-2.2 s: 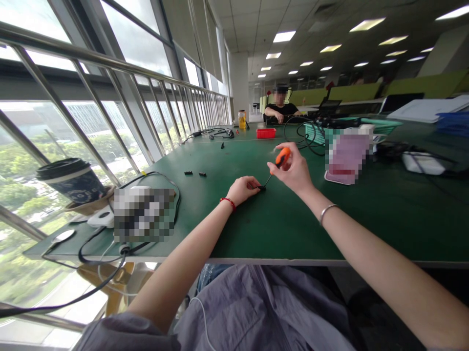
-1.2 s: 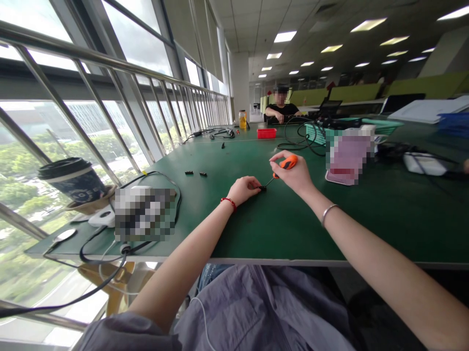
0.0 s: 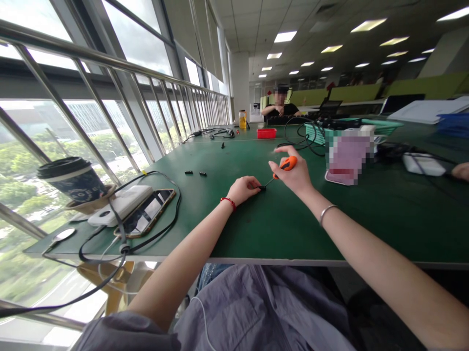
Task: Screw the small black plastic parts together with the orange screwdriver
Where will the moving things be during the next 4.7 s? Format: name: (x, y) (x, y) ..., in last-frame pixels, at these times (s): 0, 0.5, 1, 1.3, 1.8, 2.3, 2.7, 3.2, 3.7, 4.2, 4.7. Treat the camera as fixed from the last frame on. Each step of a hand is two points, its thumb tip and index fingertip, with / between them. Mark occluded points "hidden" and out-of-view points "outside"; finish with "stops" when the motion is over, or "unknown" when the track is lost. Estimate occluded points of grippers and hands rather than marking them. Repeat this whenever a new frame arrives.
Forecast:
orange and black screwdriver: (287, 165) (281, 160) (286, 165) (281, 159) (280, 160) (281, 160) (281, 161) (278, 161) (277, 159) (277, 159) (282, 163)
right hand: (270, 164)/(275, 155) (271, 166)/(276, 150) (271, 166)/(271, 164) (272, 166)/(273, 155) (271, 167)/(274, 154) (271, 169)/(273, 151) (271, 168)/(273, 154) (272, 170)/(272, 152) (271, 169)/(271, 152) (270, 168)/(271, 154) (270, 168)/(271, 157)

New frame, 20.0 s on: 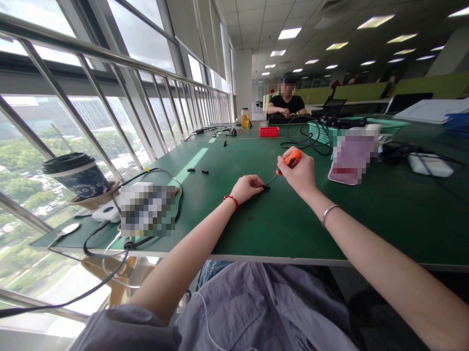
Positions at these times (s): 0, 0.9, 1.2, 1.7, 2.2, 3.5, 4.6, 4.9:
right hand: (277, 159)/(284, 165) (278, 161)/(285, 162) (276, 159)/(282, 154) (274, 162)/(279, 153) (275, 162)/(279, 155) (276, 165)/(277, 155) (274, 161)/(278, 157) (278, 164)/(275, 163)

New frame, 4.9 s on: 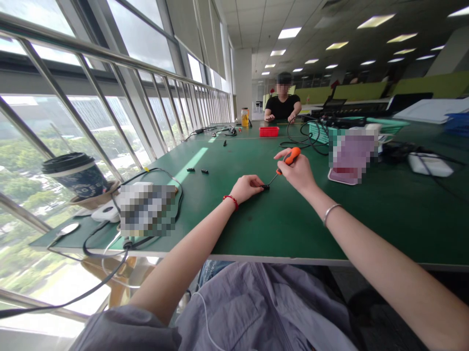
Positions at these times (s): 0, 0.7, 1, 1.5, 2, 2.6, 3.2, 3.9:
orange and black screwdriver: (289, 159) (277, 180) (277, 181) (275, 181) (275, 182) (275, 182) (277, 178) (281, 178)
right hand: (278, 164)/(275, 163) (267, 187)/(266, 182) (269, 186)/(267, 183) (269, 186)/(267, 183) (270, 186)/(266, 183) (269, 187)/(267, 184) (270, 183)/(267, 179) (276, 184)/(272, 179)

